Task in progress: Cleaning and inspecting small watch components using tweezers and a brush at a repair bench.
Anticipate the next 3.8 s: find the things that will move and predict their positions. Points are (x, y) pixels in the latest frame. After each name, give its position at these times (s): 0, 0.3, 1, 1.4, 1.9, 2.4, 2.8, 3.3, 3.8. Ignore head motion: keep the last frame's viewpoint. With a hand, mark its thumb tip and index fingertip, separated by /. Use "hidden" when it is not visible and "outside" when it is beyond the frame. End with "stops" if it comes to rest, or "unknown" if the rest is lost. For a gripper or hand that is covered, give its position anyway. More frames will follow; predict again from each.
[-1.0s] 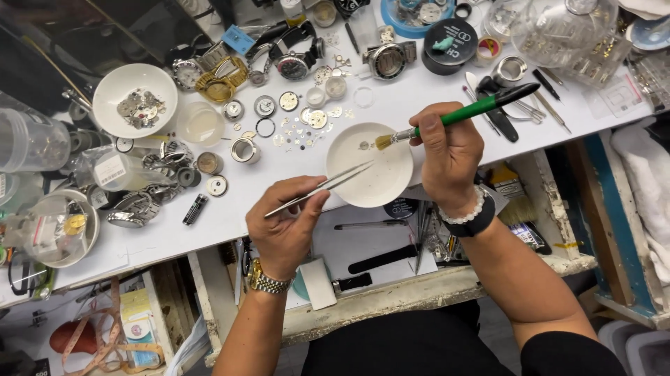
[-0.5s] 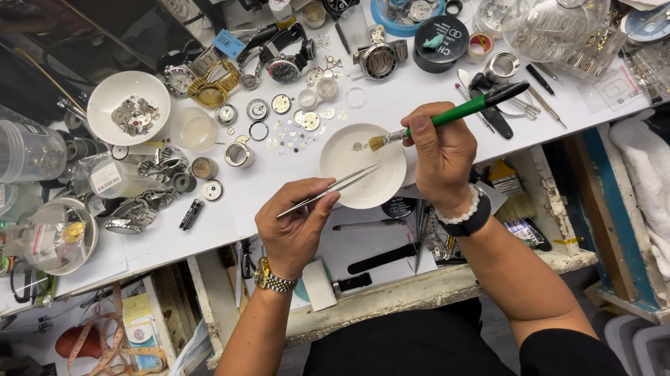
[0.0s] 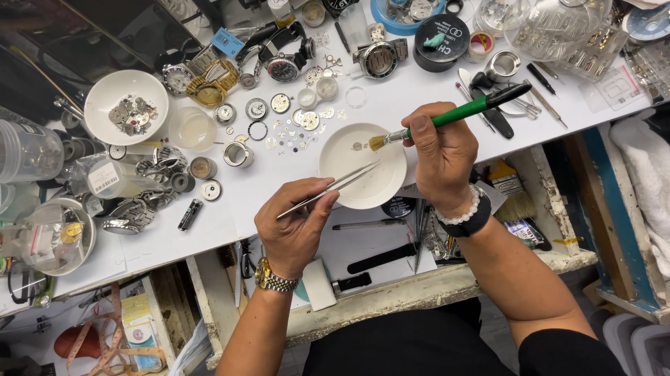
metal tweezers: (328, 190) (327, 190) (320, 190) (312, 189) (259, 179) (317, 197) (323, 189) (324, 189) (318, 186)
green-handled brush: (450, 115) (450, 115) (423, 134) (440, 128) (447, 114) (434, 110) (450, 101) (449, 106) (418, 133)
left hand: (336, 191)/(326, 186) (336, 191)/(326, 186) (330, 187)/(320, 185) (322, 186)/(310, 185) (267, 173)/(255, 174) (333, 195)/(321, 189) (334, 191)/(324, 183) (333, 188)/(325, 183) (328, 183)/(318, 179)
right hand: (426, 115)/(408, 126) (426, 115)/(409, 127) (396, 132)/(391, 146) (412, 126)/(399, 136) (421, 114)/(405, 127) (412, 111)/(393, 124) (428, 102)/(407, 118) (424, 107)/(404, 126) (387, 137)/(385, 149)

